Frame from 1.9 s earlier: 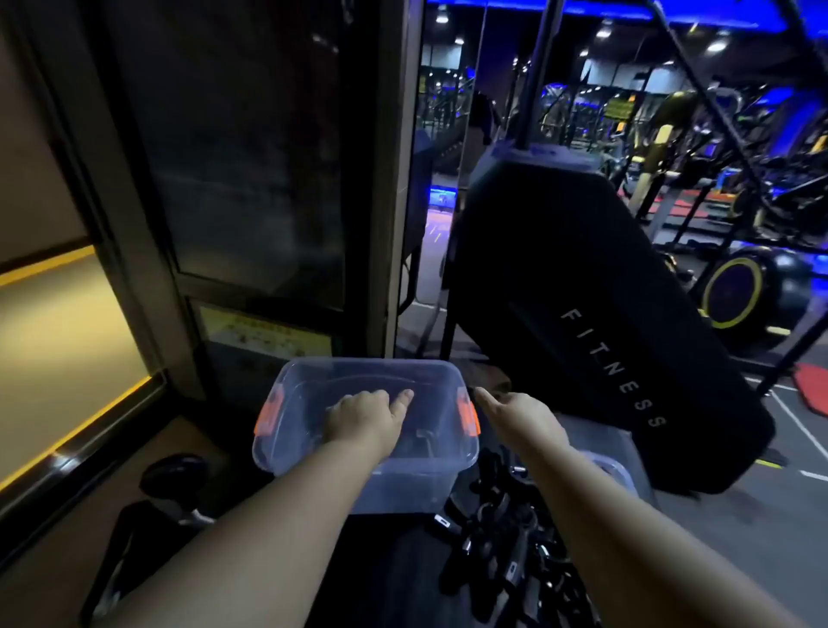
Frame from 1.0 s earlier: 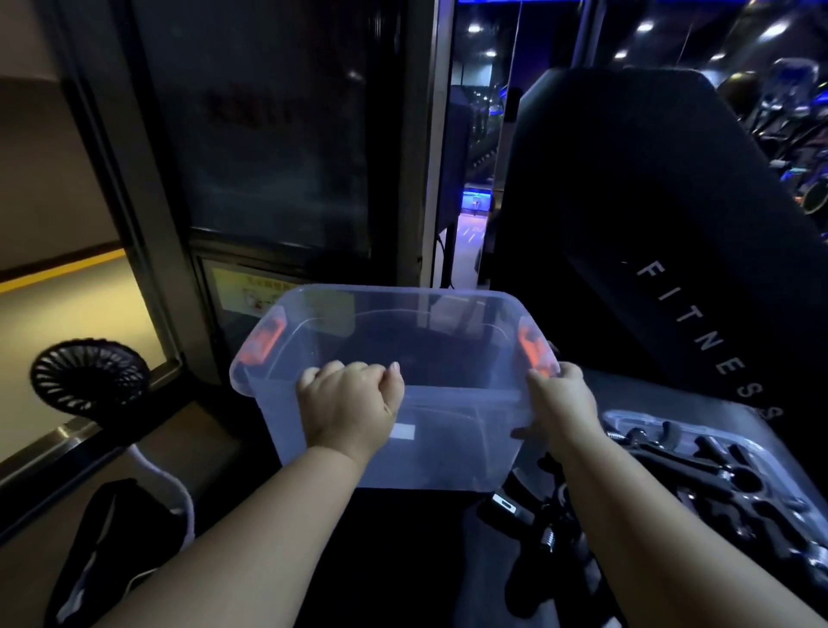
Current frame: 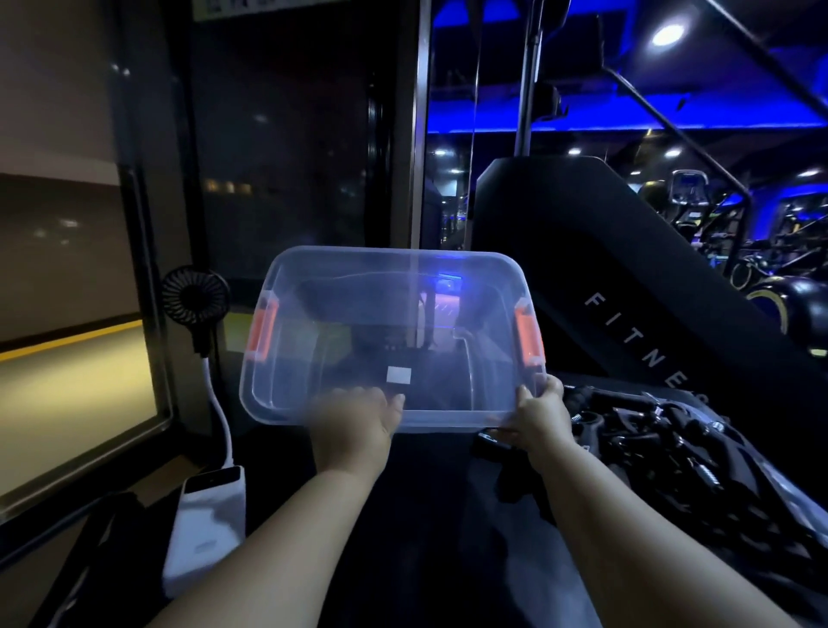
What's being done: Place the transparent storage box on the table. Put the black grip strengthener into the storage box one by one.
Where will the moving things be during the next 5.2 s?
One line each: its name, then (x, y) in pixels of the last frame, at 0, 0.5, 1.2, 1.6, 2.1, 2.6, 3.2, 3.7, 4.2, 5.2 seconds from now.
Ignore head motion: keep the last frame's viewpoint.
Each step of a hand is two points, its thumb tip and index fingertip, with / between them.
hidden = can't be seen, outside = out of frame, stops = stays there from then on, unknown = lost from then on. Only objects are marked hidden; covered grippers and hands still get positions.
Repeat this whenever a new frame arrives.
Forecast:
transparent storage box with orange latches: (395, 341) (396, 351) (392, 358) stops
black grip strengthener: hidden hidden hidden hidden (571, 425) (569, 423) (570, 421) (579, 423) (589, 429) (492, 476)
left hand: (398, 397)/(378, 424) (404, 457)/(385, 490) (405, 433)/(410, 455) (403, 436)/(379, 457) (400, 440)/(389, 458) (400, 439)/(383, 457) stops
right hand: (520, 386)/(527, 377) (522, 408)/(529, 399) (516, 412)/(523, 412) (523, 444)/(528, 425) (570, 455)/(569, 428) (572, 421)/(573, 404) (560, 400)/(559, 396) (573, 397)/(583, 390) (618, 420)/(619, 407) (465, 551)/(486, 451)

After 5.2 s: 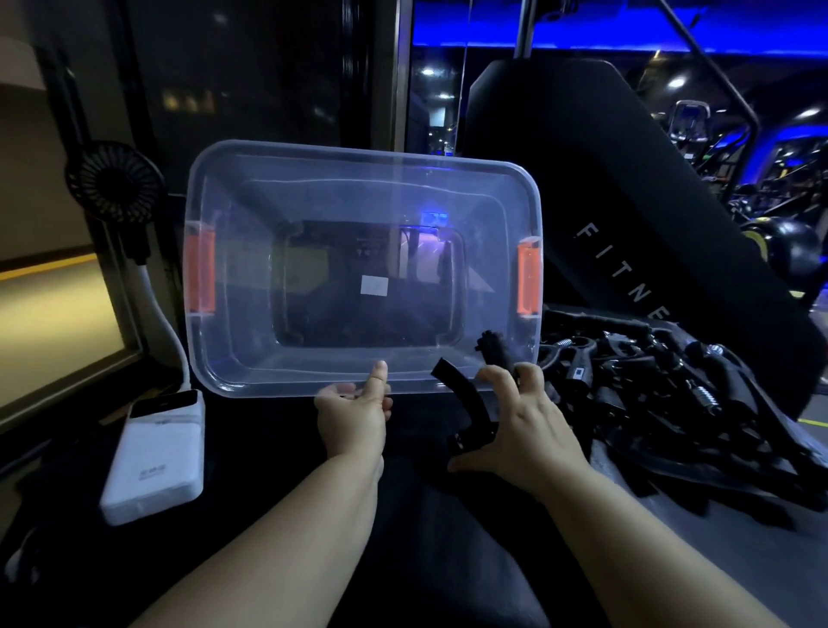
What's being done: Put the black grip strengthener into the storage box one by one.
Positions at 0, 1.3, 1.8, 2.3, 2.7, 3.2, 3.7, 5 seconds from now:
black grip strengthener: (479, 395) (486, 371) (505, 356) (472, 311) (463, 310) (461, 307) stops
left hand: (378, 359)/(358, 380) (373, 359)/(361, 382) (372, 359)/(362, 380) (355, 360)/(357, 380) (351, 359)/(360, 379) (348, 360)/(358, 378) (353, 360)/(361, 376) (357, 363)/(363, 378)
right hand: (446, 470)/(473, 370) (469, 406)/(490, 407) (501, 348)/(510, 400) (468, 300)/(482, 277) (460, 315)/(454, 292) (466, 324)/(457, 305) (461, 322)/(457, 310) (448, 325)/(443, 316)

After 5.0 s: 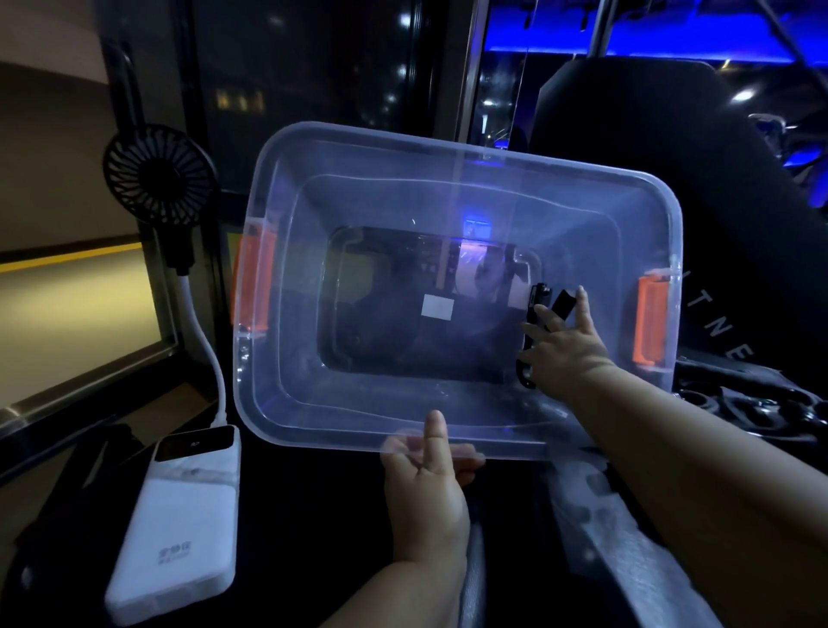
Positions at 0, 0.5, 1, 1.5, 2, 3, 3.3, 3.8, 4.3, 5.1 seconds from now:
black grip strengthener: hidden hidden hidden hidden hidden (752, 459) (749, 468) (724, 534) (649, 621) outside
right hand: (524, 362)/(515, 350) (512, 370)/(513, 349) (511, 361)/(512, 333) (718, 411)/(710, 387) (688, 462)/(707, 423) (814, 437)/(810, 414) (823, 438)/(827, 421) (797, 498)/(773, 491) (732, 573)/(701, 566) outside/(606, 563)

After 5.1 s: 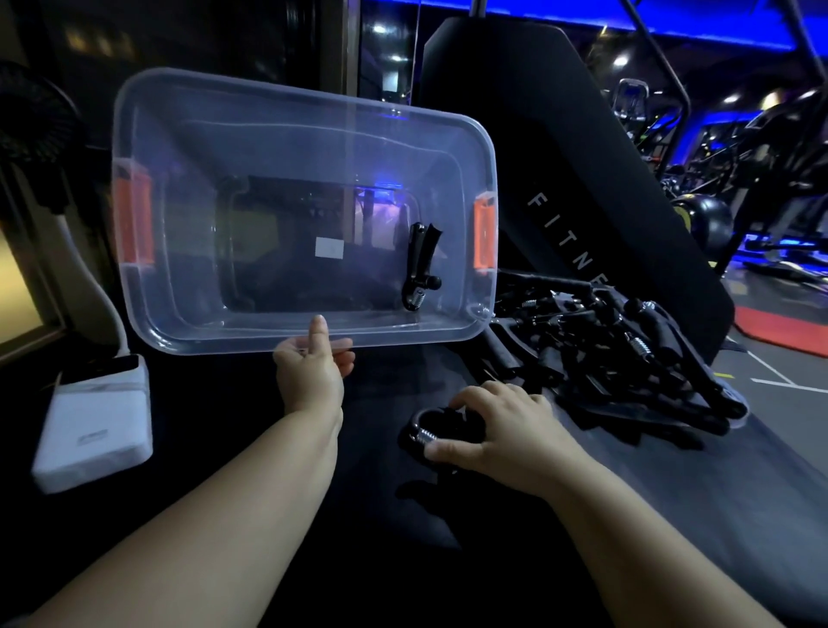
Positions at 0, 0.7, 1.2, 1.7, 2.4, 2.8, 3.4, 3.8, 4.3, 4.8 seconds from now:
black grip strengthener: (450, 438) (464, 384) (468, 372) (475, 369) (460, 342) (426, 255) (405, 269) (409, 269) (404, 268) (403, 268)
right hand: (424, 448)/(447, 403) (442, 345)/(439, 321) (462, 327)/(458, 291) (458, 369)/(470, 278) (461, 328)/(455, 250) (428, 244)/(443, 176) (405, 256)/(406, 208) (415, 256)/(418, 233) (411, 249)/(414, 234) (391, 276)/(398, 226)

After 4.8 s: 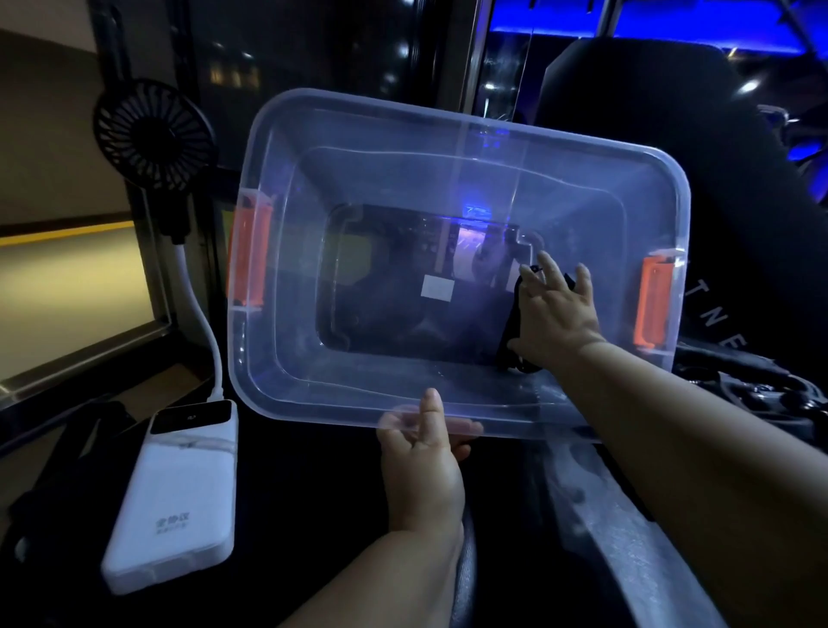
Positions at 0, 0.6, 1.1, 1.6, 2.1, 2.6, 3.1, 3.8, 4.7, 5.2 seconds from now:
right hand: (508, 330)/(522, 271) (508, 333)/(522, 278) (518, 328)/(516, 284) (499, 340)/(509, 288) (530, 346)/(556, 293) (679, 411)/(704, 382) outside outside outside outside

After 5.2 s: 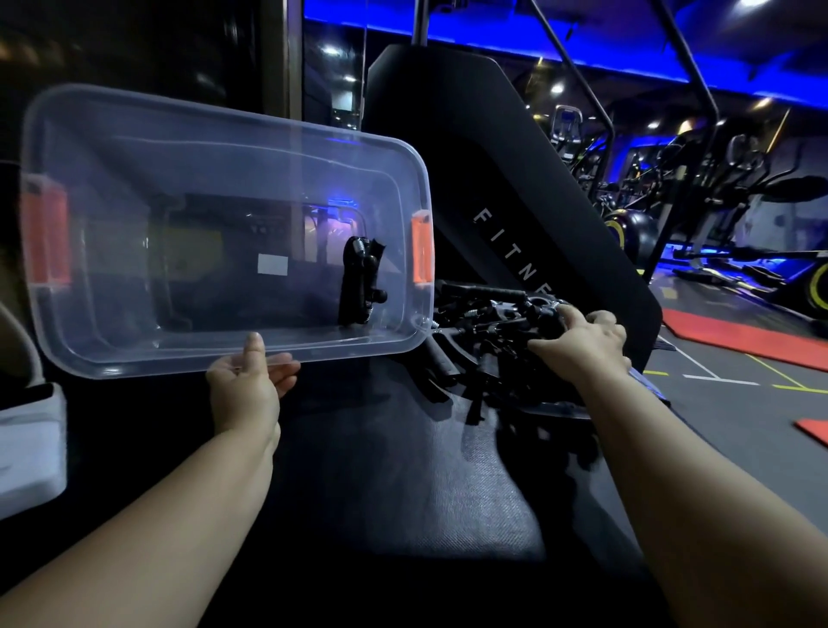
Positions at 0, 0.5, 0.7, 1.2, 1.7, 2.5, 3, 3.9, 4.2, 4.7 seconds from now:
black grip strengthener: (589, 350) (577, 348) (576, 347) (561, 345) (536, 346) (426, 379) (399, 352) (379, 294) (355, 276) (332, 283)
left hand: (247, 332)/(261, 348) (247, 332)/(262, 348) (246, 332)/(259, 350) (247, 333)/(260, 348) (247, 333)/(260, 349) (248, 334)/(260, 347) (248, 333)/(258, 349) (266, 333)/(275, 348) stops
right hand: (534, 343)/(558, 307) (497, 334)/(535, 317) (492, 329)/(538, 313) (536, 387)/(575, 324) (534, 366)/(548, 317) (448, 393)/(424, 322) (408, 347)/(409, 285) (389, 277)/(411, 254) (360, 262)/(384, 239) (346, 272)/(359, 238)

